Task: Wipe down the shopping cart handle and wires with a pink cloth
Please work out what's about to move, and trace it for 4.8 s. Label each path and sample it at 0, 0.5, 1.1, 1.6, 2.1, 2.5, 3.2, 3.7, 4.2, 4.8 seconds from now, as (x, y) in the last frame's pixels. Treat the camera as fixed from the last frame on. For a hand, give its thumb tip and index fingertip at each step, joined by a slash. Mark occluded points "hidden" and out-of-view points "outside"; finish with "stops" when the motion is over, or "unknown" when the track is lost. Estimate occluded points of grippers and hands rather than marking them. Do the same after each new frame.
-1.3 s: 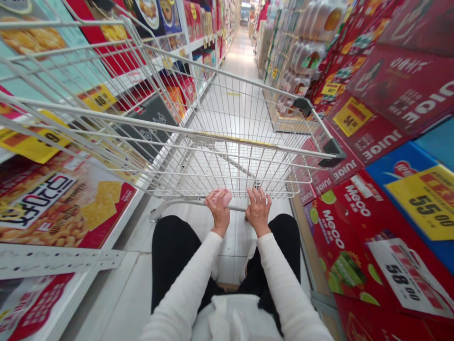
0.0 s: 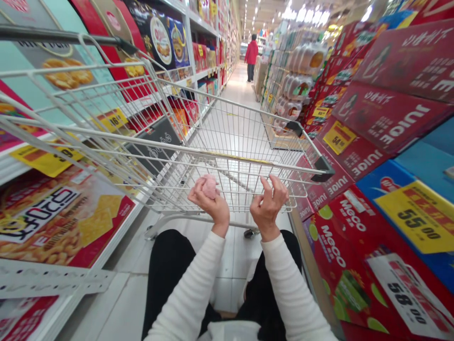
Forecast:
pink cloth: (209, 187) (177, 172) (168, 157) (164, 149) (220, 155) (161, 146) (224, 155) (179, 149) (219, 173) (223, 175)
metal wire shopping cart: (213, 154) (210, 156) (209, 157) (214, 155) (217, 154) (216, 154) (216, 154) (217, 154) (219, 155) (222, 155)
left hand: (214, 195)/(207, 184) (190, 178)/(176, 165) (176, 169)/(165, 145) (165, 163)/(171, 134) (205, 166)/(225, 145) (167, 155)/(169, 136) (230, 165)/(232, 153) (190, 158)/(188, 146) (223, 178)/(228, 173) (226, 182)/(229, 177)
right hand: (262, 198)/(260, 177) (250, 173)/(245, 158) (264, 164)/(257, 164) (271, 163)/(262, 161) (264, 164)/(258, 161) (262, 164)/(258, 160) (256, 167)/(248, 157) (250, 170)/(247, 155) (250, 172)/(246, 154) (251, 179)/(246, 153)

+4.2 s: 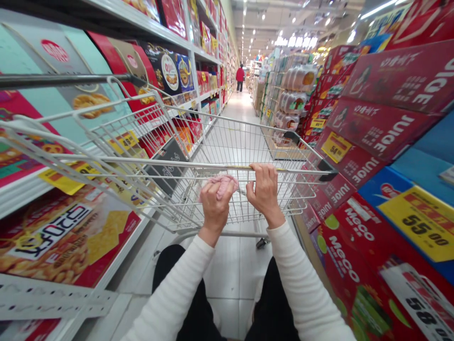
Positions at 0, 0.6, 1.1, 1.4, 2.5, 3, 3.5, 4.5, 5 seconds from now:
pink cloth: (223, 185) (227, 187) (221, 187) (218, 186) (216, 189) (215, 190) (213, 191) (221, 218) (213, 217)
left hand: (227, 189)/(231, 184) (230, 193)/(233, 189) (226, 190)/(230, 186) (227, 192)/(229, 185) (222, 196)/(225, 191) unknown
right hand: (252, 182)/(247, 166) (253, 189)/(247, 165) (253, 190)/(247, 166) (253, 190)/(248, 166) (249, 203)/(240, 186) (245, 206)/(238, 195) (243, 213)/(235, 199) stops

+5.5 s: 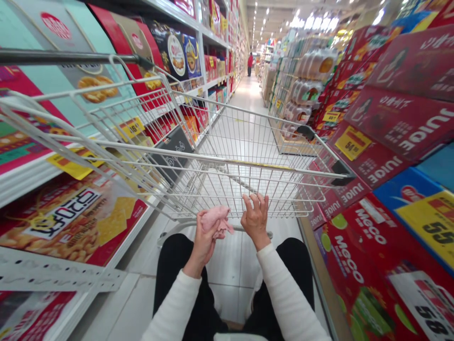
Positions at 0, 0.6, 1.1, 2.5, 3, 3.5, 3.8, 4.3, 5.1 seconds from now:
pink cloth: (216, 219) (214, 207) (224, 214) (208, 206) (206, 204) (214, 200) (182, 186) (162, 177) (172, 151)
left hand: (221, 220)/(210, 214) (222, 210)/(222, 207) (224, 218)/(229, 211) (213, 209)/(215, 204) (213, 209)/(215, 205) (218, 203)/(219, 197) (190, 193)/(190, 183) (175, 184)/(172, 172) (173, 163)/(180, 144)
right hand: (250, 209)/(243, 196) (250, 211)/(243, 197) (250, 210)/(242, 197) (256, 212)/(247, 199) (261, 214)/(252, 200) (260, 213)/(256, 196) (247, 185)/(246, 160) (246, 185)/(242, 160) (254, 184)/(245, 160)

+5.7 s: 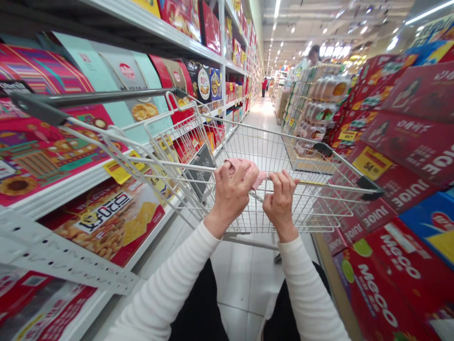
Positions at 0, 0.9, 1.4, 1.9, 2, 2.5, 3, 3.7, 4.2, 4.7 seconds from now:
pink cloth: (243, 171) (193, 177) (209, 186) (224, 184) (229, 175) (229, 195) (240, 208) (238, 194) (245, 208) (240, 208)
metal wire shopping cart: (247, 177) (244, 175) (244, 174) (246, 173) (248, 173) (249, 174) (249, 174) (253, 176) (259, 178) (261, 177)
left hand: (242, 181)/(257, 170) (203, 183)/(205, 179) (211, 190)/(213, 183) (228, 190)/(233, 182) (232, 183)/(238, 174) (235, 199)/(240, 195) (240, 209)/(246, 205) (244, 201)/(249, 198) (246, 211)/(253, 208) (243, 211)/(248, 207)
right hand: (274, 195)/(268, 174) (255, 190)/(245, 169) (253, 194)/(246, 170) (267, 188)/(256, 165) (268, 188)/(256, 166) (267, 189)/(253, 169) (267, 190)/(254, 168) (271, 194)/(259, 170) (277, 196)/(264, 173) (275, 198)/(259, 173)

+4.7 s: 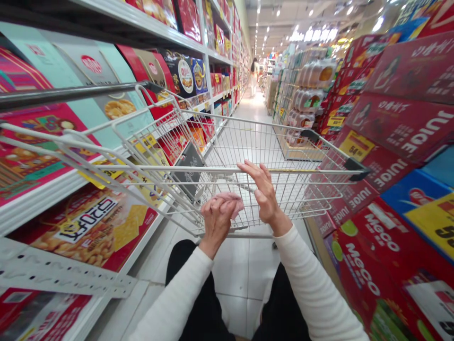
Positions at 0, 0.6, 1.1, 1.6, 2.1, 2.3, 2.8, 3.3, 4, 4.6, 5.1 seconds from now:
pink cloth: (227, 203) (229, 210) (226, 219) (229, 216) (237, 221) (229, 219) (219, 226) (209, 221) (170, 191) (148, 188) (110, 172)
metal wire shopping cart: (240, 170) (240, 170) (243, 168) (242, 169) (241, 169) (242, 169) (240, 170) (238, 171) (225, 176) (226, 172) (227, 171)
left hand: (230, 206)/(235, 201) (231, 211)/(234, 206) (230, 220)/(232, 215) (232, 218)/(235, 216) (240, 223)/(245, 220) (232, 223)/(236, 220) (222, 229)/(226, 227) (212, 221)/(215, 220) (182, 195)/(181, 190) (152, 190)/(148, 184) (122, 173)/(116, 164)
right hand: (255, 190)/(239, 166) (245, 196)/(234, 173) (245, 220)/(238, 203) (251, 219)/(244, 201) (253, 217)/(245, 201) (253, 218)/(245, 201) (253, 218)/(248, 201) (254, 218)/(245, 203) (215, 196)/(209, 172) (206, 188)/(200, 164) (208, 186)/(201, 165)

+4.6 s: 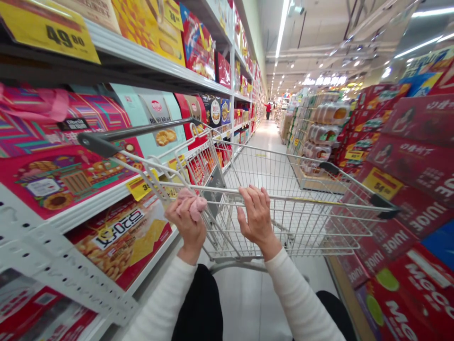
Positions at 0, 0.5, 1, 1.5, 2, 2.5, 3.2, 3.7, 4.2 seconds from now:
pink cloth: (190, 204) (170, 187) (151, 168) (206, 189) (189, 194) (218, 212) (224, 205) (209, 209) (197, 205)
left hand: (193, 206)/(191, 200) (177, 188)/(175, 181) (163, 170)/(156, 156) (208, 191)/(212, 178) (201, 202)/(199, 192) (224, 217)/(226, 209) (232, 210)/(234, 200) (219, 216)/(221, 206) (206, 213)/(204, 204)
right hand: (240, 209)/(238, 187) (240, 208)/(238, 188) (243, 208)/(240, 190) (248, 207)/(242, 190) (258, 207)/(255, 190) (263, 205)/(260, 189) stops

